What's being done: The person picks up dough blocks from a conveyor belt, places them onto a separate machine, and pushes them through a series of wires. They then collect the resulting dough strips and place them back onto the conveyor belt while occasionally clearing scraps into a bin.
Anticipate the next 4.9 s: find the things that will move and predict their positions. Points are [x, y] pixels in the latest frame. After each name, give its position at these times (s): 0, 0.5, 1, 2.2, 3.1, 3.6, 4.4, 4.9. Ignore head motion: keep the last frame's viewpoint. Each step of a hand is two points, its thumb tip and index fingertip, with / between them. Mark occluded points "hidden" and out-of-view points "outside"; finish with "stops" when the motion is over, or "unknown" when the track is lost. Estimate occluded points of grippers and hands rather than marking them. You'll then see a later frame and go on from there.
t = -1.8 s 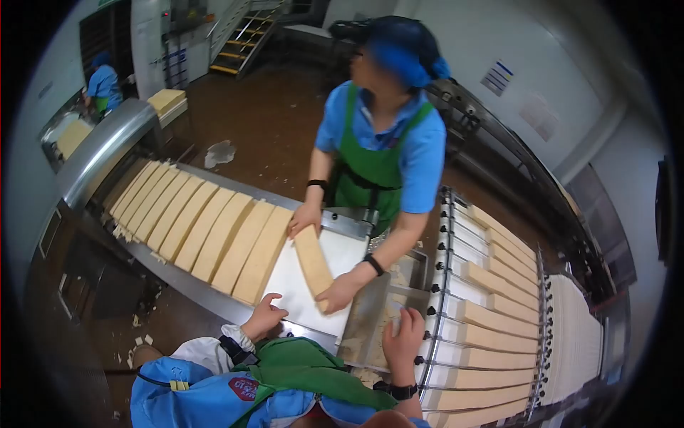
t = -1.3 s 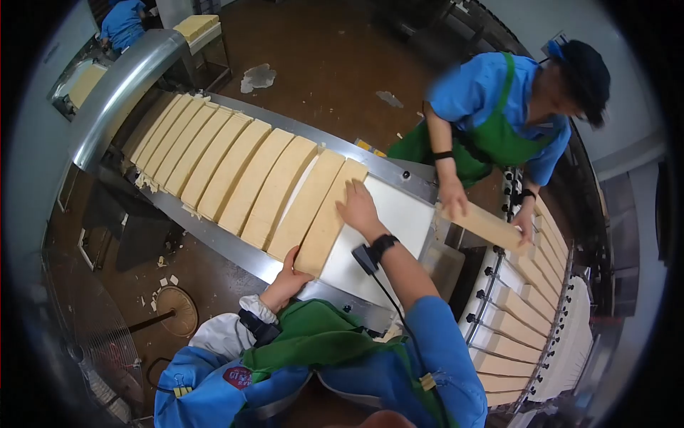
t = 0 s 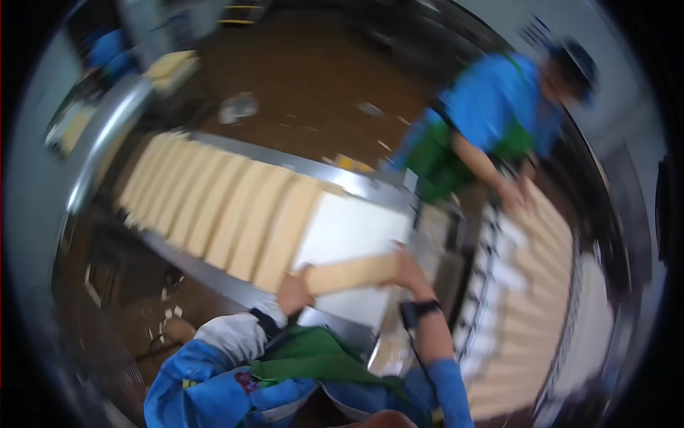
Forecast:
long pale dough block: [351, 274] [480, 297] [512, 273] [526, 286] hidden hidden [534, 313] [534, 313]
long pale dough block: hidden hidden hidden [330, 296] [279, 244] [271, 249] [384, 292] [506, 355]
left hand: [313, 300]/[310, 267] [437, 297]/[443, 272] [509, 271]/[510, 246] [422, 330]/[422, 317] [284, 298]/[269, 275] [284, 293]/[272, 274] [323, 295]/[324, 271] [451, 357]/[463, 330]
right hand: [382, 283]/[389, 251] [495, 305]/[508, 289] [524, 278]/[530, 281] [504, 278]/[503, 269] [302, 210]/[310, 188] [298, 192]/[313, 181] [403, 293]/[403, 276] [494, 359]/[506, 339]

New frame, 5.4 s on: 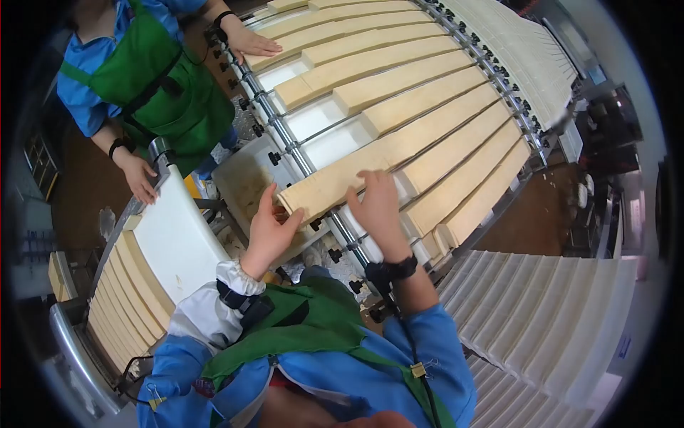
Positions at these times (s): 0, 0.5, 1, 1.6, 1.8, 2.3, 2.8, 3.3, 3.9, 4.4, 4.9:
long pale dough block: [337, 181] [337, 179] [336, 145] [394, 110] [400, 107] hidden hidden hidden [386, 116] stops
long pale dough block: hidden hidden hidden hidden hidden [129, 297] [134, 296] [135, 293] [162, 279] [232, 269] [340, 242]
small square dough offcut: hidden [276, 213] [258, 203] [238, 212] hidden hidden hidden hidden hidden hidden hidden
left hand: [302, 214]/[278, 186] [280, 222]/[269, 192] [248, 214]/[231, 176] [219, 224]/[201, 199] [202, 242]/[194, 224] [175, 315]/[167, 307] [171, 325]/[160, 319] [161, 320]/[160, 312] [179, 311]/[161, 292] [217, 299]/[202, 269] [307, 286]/[300, 256]
right hand: [354, 190]/[361, 173] [296, 215]/[324, 168] [306, 175]/[335, 124] [330, 143]/[356, 110] [336, 138]/[366, 110] [199, 176]/[191, 144] [122, 269]/[113, 249] [122, 264]/[116, 241] [185, 266]/[174, 228] [284, 248]/[273, 222] [393, 213]/[378, 181]

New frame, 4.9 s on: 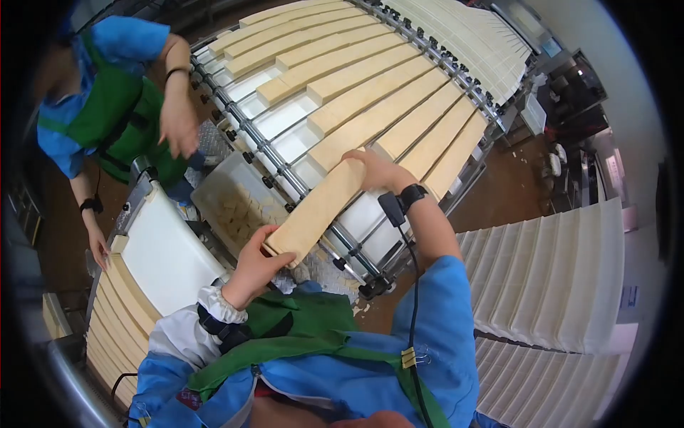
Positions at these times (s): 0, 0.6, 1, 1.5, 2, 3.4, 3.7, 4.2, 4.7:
long pale dough block: [317, 210] [340, 190] [326, 197] [372, 198] [402, 174] hidden hidden hidden [405, 174]
long pale dough block: hidden hidden hidden hidden [133, 299] [110, 332] [130, 315] [137, 283] [355, 258]
small square dough offcut: hidden hidden [281, 222] [267, 231] hidden hidden hidden hidden hidden
left hand: [293, 255]/[283, 230] [311, 216]/[295, 198] [292, 224]/[281, 205] [261, 238]/[256, 204] [215, 246]/[199, 226] [153, 336]/[148, 332] [170, 327]/[152, 310] [171, 304]/[156, 290] [336, 310]/[332, 275]
right hand: [364, 187]/[345, 160] [357, 187]/[364, 170] [321, 215]/[336, 197] [363, 221]/[378, 177] [367, 200]/[404, 178] [116, 279]/[107, 261] [144, 249]/[146, 219] [192, 252]/[179, 235] [405, 240]/[394, 212]

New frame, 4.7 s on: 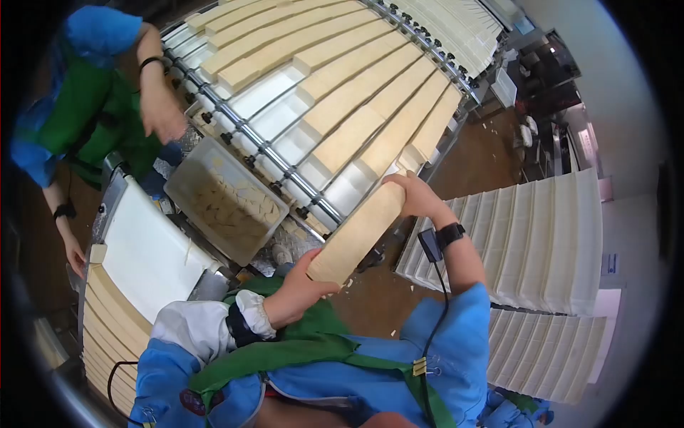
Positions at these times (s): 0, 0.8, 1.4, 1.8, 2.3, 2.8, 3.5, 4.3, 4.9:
long pale dough block: [358, 232] [398, 210] [403, 197] [398, 196] [403, 185] [398, 189] [344, 198] stops
long pale dough block: hidden hidden hidden hidden [121, 300] [121, 300] [121, 300] [127, 310] [138, 278]
small square dough offcut: hidden hidden hidden [355, 239] [346, 243] [251, 211] hidden hidden hidden
left hand: [339, 288]/[328, 253] [367, 257]/[357, 233] [371, 229]/[356, 215] [359, 240]/[355, 215] [341, 245]/[347, 224] [243, 242]/[233, 220] [181, 291]/[167, 281] [163, 342]/[152, 333] [160, 326]/[140, 313]
right hand: [394, 211]/[382, 184] [390, 156]/[408, 156] [392, 210]/[396, 201] [371, 233]/[384, 215] [373, 230]/[365, 218] [373, 234]/[365, 223] [295, 233]/[284, 227] [102, 293]/[91, 274] [124, 242]/[123, 213]

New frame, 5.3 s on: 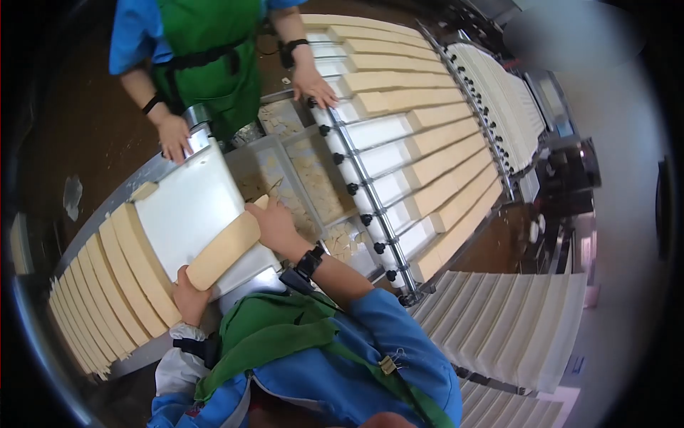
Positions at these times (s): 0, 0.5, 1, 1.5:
long pale dough block: [224, 249] [353, 138] [385, 127] [393, 125]
left hand: [211, 284]/[188, 266] [330, 162]/[318, 129] [368, 130]/[349, 114] [349, 133]/[341, 116]
right hand: [260, 221]/[248, 206] [381, 136]/[379, 114] [384, 134]/[389, 124] [364, 131]/[359, 115]

